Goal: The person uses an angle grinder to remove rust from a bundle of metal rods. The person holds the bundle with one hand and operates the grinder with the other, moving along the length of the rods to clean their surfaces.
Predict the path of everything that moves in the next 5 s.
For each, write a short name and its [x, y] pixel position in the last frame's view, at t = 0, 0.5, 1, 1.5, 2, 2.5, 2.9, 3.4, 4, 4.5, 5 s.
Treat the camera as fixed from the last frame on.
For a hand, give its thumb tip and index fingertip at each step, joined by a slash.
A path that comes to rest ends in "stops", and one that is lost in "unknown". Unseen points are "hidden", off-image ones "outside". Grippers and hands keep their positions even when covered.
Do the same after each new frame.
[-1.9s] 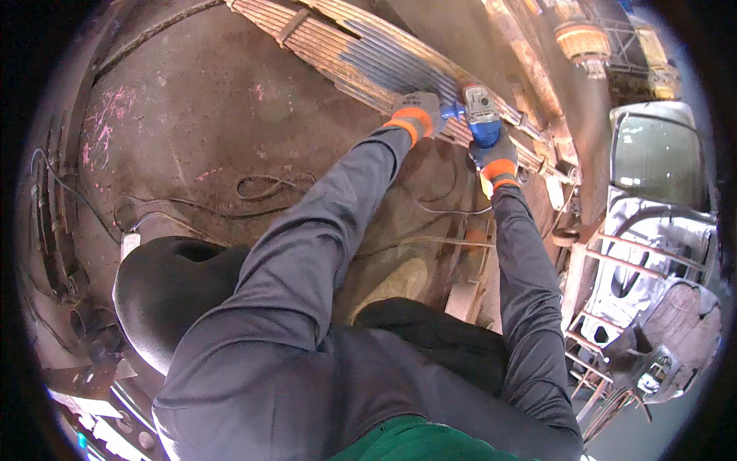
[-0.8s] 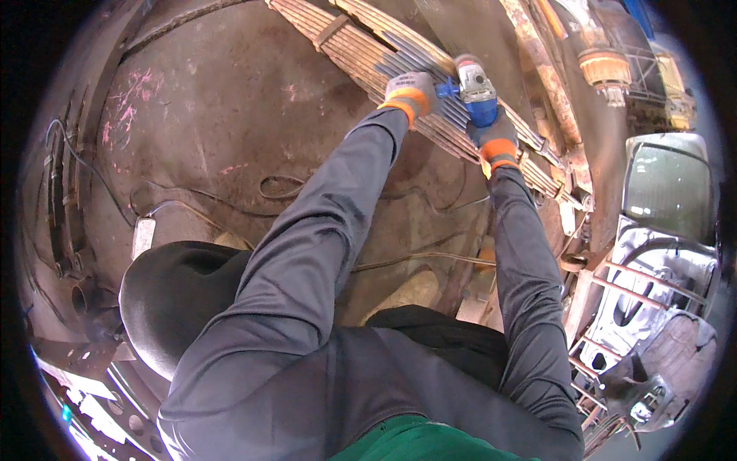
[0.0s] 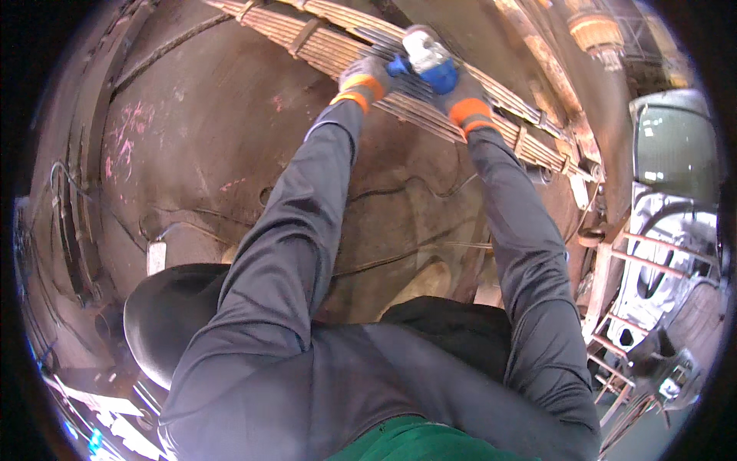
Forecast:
blue and silver angle grinder: [432, 62] [430, 68] [502, 113] [459, 84] [424, 65] [488, 97] [495, 104] [472, 88] [449, 71] [424, 50] [405, 44]
left hand: [397, 77]/[380, 70] [399, 81]/[382, 70] [464, 112]/[455, 105] [426, 92]/[416, 85] [398, 78]/[382, 68] [451, 99]/[436, 91] [455, 106]/[443, 98] [436, 95]/[419, 87] [416, 85]/[395, 78] [385, 67]/[370, 63] [369, 61]/[356, 59]
right hand: [436, 88]/[449, 76] [440, 97]/[449, 86] [493, 141]/[511, 124] [460, 112]/[474, 95] [429, 97]/[447, 77] [479, 125]/[497, 110] [486, 131]/[502, 118] [467, 121]/[487, 102] [450, 100]/[465, 85] [423, 82]/[440, 68] [407, 74]/[424, 51]

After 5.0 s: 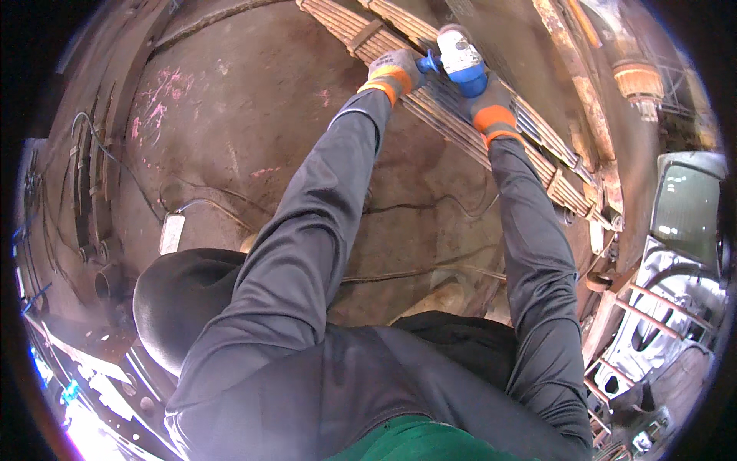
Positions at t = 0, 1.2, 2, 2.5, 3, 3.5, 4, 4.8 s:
blue and silver angle grinder: [463, 65] [438, 31] [412, 14] [417, 15] [460, 52] [497, 94] [487, 88] [496, 87]
left hand: [425, 74]/[411, 69] [397, 47]/[390, 36] [389, 34]/[372, 22] [388, 31]/[378, 27] [420, 62]/[410, 50] [461, 101]/[451, 89] [449, 95]/[441, 83] [449, 83]/[450, 77]
right hand: [460, 95]/[480, 75] [440, 65]/[455, 49] [413, 48]/[429, 32] [416, 47]/[434, 32] [456, 82]/[473, 68] [491, 125]/[508, 107] [480, 121]/[497, 103] [486, 116]/[506, 102]

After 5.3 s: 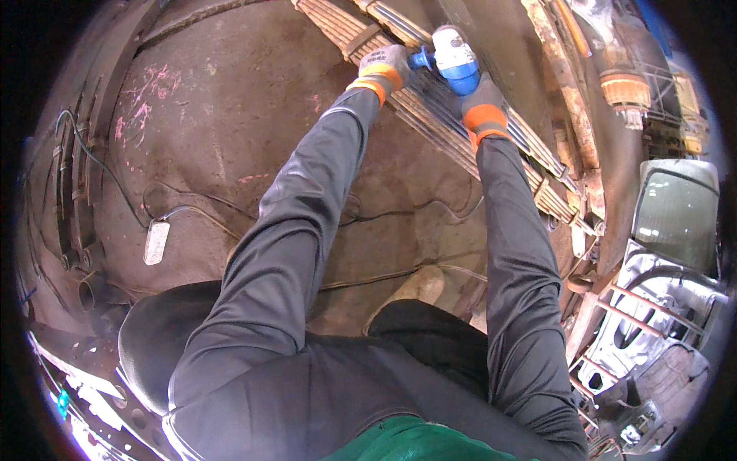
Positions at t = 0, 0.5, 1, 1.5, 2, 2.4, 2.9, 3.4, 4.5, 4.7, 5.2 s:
blue and silver angle grinder: [457, 62] [434, 40] [402, 20] [416, 20] [402, 23] [403, 25] [458, 64] [492, 105] [491, 116] [507, 131] [477, 109]
left hand: [413, 69]/[406, 64] [401, 47]/[383, 42] [369, 35]/[356, 32] [377, 31]/[362, 26] [366, 37]/[356, 32] [370, 38]/[359, 33] [416, 70]/[408, 61] [454, 104]/[446, 92] [457, 116]/[445, 103] [474, 129]/[464, 117] [447, 114]/[435, 99]
right hand: [453, 98]/[473, 82] [430, 76]/[450, 58] [401, 59]/[421, 40] [409, 51]/[428, 37] [400, 58]/[420, 42] [406, 60]/[425, 44] [451, 98]/[472, 83] [482, 131]/[502, 116] [485, 140]/[504, 125] [497, 158]/[516, 141] [482, 146]/[492, 130]

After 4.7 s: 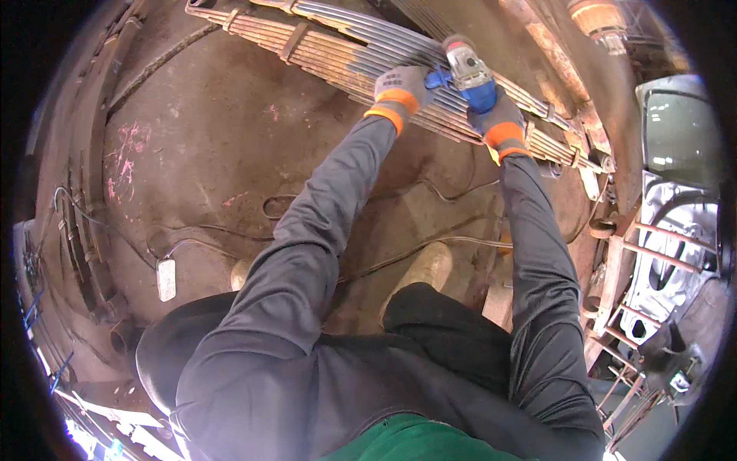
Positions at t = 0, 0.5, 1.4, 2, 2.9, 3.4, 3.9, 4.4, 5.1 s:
blue and silver angle grinder: [473, 80] [435, 66] [483, 86] [497, 93] [500, 89] [507, 91] [519, 102] [517, 100] [540, 113]
left hand: [437, 88]/[425, 79] [405, 81]/[391, 69] [451, 91]/[434, 82] [464, 95]/[452, 87] [464, 87]/[452, 81] [469, 87]/[459, 80] [485, 94]/[477, 86] [483, 91]/[476, 82] [503, 100]/[499, 92]
right hand: [471, 109]/[487, 87] [450, 102]/[458, 82] [481, 117]/[497, 97] [492, 122]/[508, 105] [492, 114]/[506, 99] [496, 115]/[512, 102] [508, 127]/[520, 115] [503, 122]/[517, 112] [522, 134]/[535, 126]

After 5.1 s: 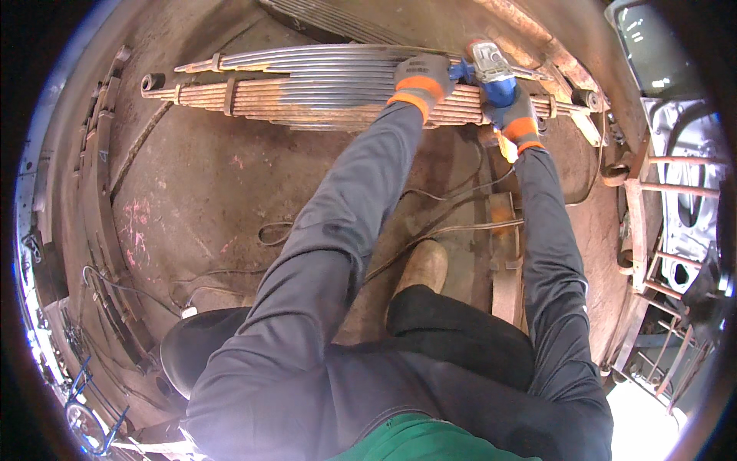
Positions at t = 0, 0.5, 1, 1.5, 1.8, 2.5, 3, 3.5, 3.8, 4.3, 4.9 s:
blue and silver angle grinder: [495, 75] [412, 56] [473, 70] [516, 108] [489, 85] [471, 88] [374, 72] [452, 74] [424, 71] [324, 70] [482, 75]
left hand: [447, 77]/[442, 70] [381, 74]/[364, 64] [434, 77]/[420, 68] [469, 104]/[465, 97] [446, 87]/[438, 83] [427, 97]/[420, 92] [353, 94]/[334, 89] [413, 92]/[402, 83] [388, 94]/[371, 88] [311, 95]/[293, 97] [442, 81]/[432, 74]
right hand: [485, 105]/[499, 90] [422, 92]/[433, 74] [471, 102]/[481, 87] [500, 132]/[519, 118] [479, 113]/[500, 95] [464, 114]/[481, 91] [400, 105]/[406, 84] [456, 106]/[465, 82] [435, 104]/[441, 80] [353, 89]/[355, 78] [481, 110]/[491, 94]

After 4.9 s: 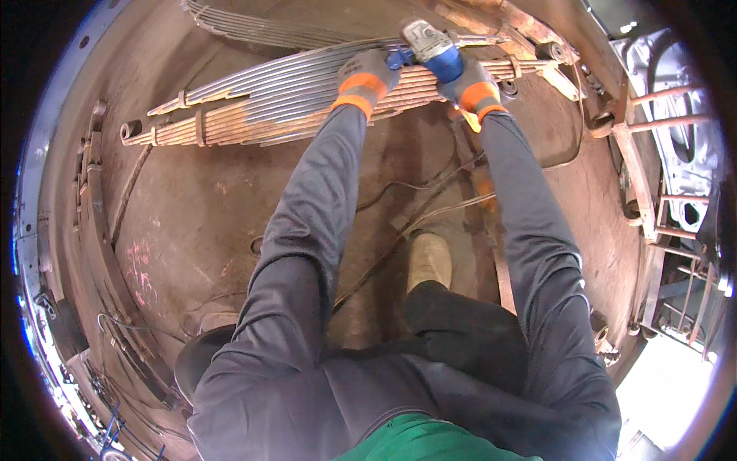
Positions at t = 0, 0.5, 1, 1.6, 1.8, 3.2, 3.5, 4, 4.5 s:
blue and silver angle grinder: [435, 52] [399, 31] [357, 33] [402, 53] [411, 62] [423, 60] [431, 58] [416, 54] [428, 60]
left hand: [396, 67]/[386, 63] [351, 50]/[336, 46] [313, 60]/[292, 57] [352, 39]/[350, 36] [370, 22]/[370, 20] [398, 15]/[399, 14] [404, 14]/[405, 11] [384, 18]/[383, 10] [400, 20]/[400, 12]
right hand: [443, 87]/[450, 69] [409, 73]/[414, 61] [369, 75]/[378, 68] [379, 87]/[396, 79] [371, 72]/[386, 70] [377, 60]/[400, 60] [395, 63]/[412, 69] [387, 62]/[395, 75] [397, 65]/[406, 78]

